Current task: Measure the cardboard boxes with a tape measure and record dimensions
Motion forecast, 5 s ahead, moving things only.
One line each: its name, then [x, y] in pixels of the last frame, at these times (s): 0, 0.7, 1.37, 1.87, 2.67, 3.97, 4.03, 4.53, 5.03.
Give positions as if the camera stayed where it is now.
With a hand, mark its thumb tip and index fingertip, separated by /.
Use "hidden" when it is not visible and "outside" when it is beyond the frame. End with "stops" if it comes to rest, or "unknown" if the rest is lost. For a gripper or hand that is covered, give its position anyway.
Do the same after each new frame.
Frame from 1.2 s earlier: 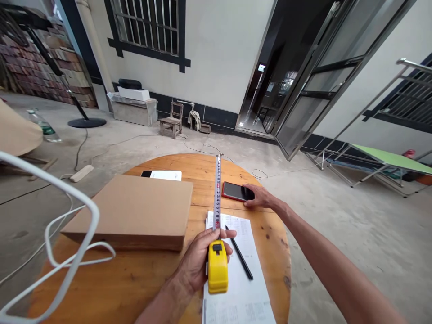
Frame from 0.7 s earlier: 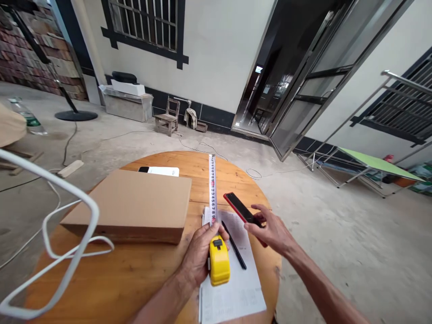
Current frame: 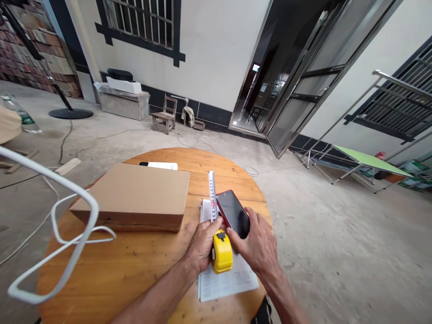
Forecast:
yellow tape measure: [222, 251] [220, 255] [215, 262] [213, 262] [213, 259] [211, 252] [210, 252] [208, 244] [207, 242]
smartphone in red case: [233, 213] [250, 230] [249, 241] [249, 240] [248, 239] [263, 220] [262, 213] [242, 184] [235, 181]
left hand: [226, 217]/[227, 224] [231, 222]/[232, 230] [232, 228]/[230, 241] [233, 230]/[232, 245] [231, 228]/[230, 243] [227, 221]/[233, 227] [226, 220]/[233, 226] [223, 216]/[228, 222] [220, 212]/[226, 218]
right hand: [232, 227]/[244, 210] [257, 236]/[257, 216] [266, 258]/[266, 236] unknown

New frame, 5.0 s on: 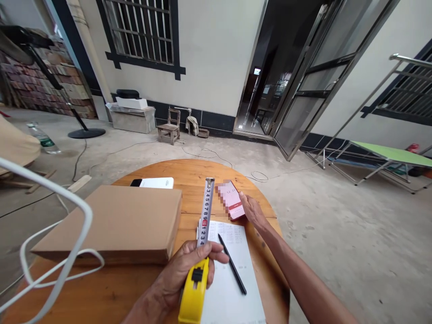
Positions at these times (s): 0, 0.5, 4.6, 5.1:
brown cardboard box: [115, 223] [115, 223] outside outside
left hand: [213, 243]/[221, 250] [211, 241]/[220, 246] outside unknown
right hand: [241, 192]/[244, 207] [234, 194]/[238, 210] [80, 313]/[58, 287] outside/[56, 268]

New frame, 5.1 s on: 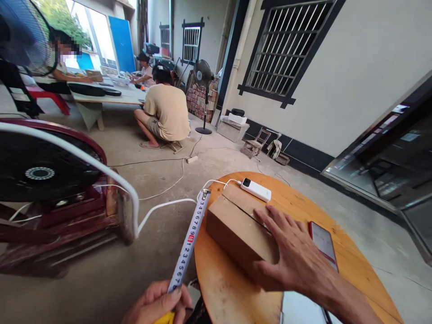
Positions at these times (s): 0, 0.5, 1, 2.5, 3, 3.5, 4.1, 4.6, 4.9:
yellow tape measure: [183, 317] outside [189, 320] hidden [196, 299] [188, 250] [186, 235] [190, 243] [195, 245]
brown cardboard box: [243, 232] [249, 237] [251, 238] [261, 244] [263, 264] [261, 264] [260, 263] [256, 260] [258, 253]
right hand: [260, 255]/[256, 213] [264, 278]/[265, 227] [269, 286]/[269, 229] [295, 298]/[324, 245] outside/[338, 264] outside/[329, 263] [292, 316]/[322, 258] outside/[324, 263] unknown

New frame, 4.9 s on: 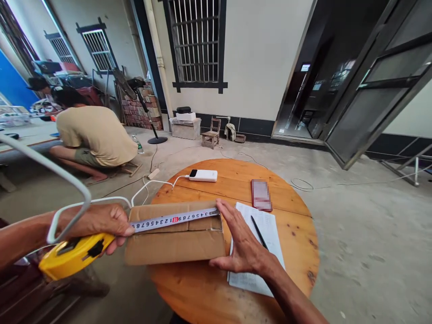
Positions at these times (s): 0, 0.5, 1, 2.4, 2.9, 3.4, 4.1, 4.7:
yellow tape measure: [76, 256] [52, 323] outside hidden hidden [206, 292] [230, 268] [236, 274]
brown cardboard box: [177, 228] [183, 217] [194, 211] [199, 190] [197, 184] stops
black pen: [259, 233] [259, 233] [259, 233] [259, 233] [259, 233] [260, 238] [289, 249] [308, 260]
left hand: [138, 233]/[119, 251] [122, 252]/[111, 279] [136, 293]/[140, 320] unknown

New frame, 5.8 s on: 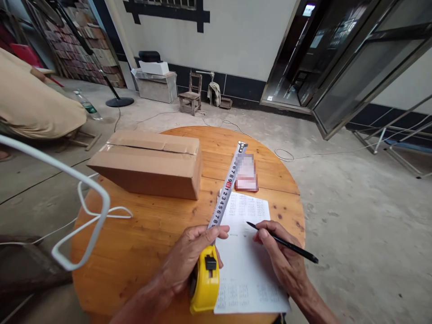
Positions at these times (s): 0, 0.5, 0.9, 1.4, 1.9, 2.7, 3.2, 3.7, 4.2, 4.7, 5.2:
black pen: [282, 242] [280, 239] [281, 238] [279, 239] [276, 241] [275, 241] [273, 241] [273, 241] [274, 237] [274, 237] [272, 227]
right hand: [262, 232]/[257, 232] [262, 231]/[258, 231] [262, 231]/[258, 237] [261, 234]/[258, 243] [259, 236]/[258, 248] [259, 237]/[254, 244] [257, 237]/[251, 244] [257, 239]/[251, 244] [258, 236]/[253, 243] [257, 237]/[250, 242] [258, 224]/[256, 237]

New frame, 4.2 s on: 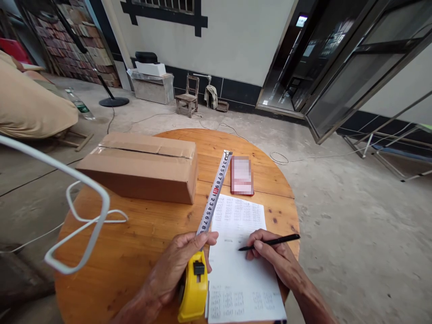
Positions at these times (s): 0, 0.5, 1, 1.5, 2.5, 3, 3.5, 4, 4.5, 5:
black pen: [269, 242] [270, 243] [268, 233] [263, 238] [263, 238] [268, 257] [268, 258] [255, 230] [246, 229] [243, 230]
right hand: [254, 242]/[249, 249] [252, 242]/[245, 248] [253, 229]/[252, 243] [248, 236]/[247, 247] [247, 237]/[244, 244] [249, 258]/[245, 265] [249, 258]/[245, 265] [233, 225]/[231, 230] [227, 222]/[224, 226] [225, 223]/[220, 226]

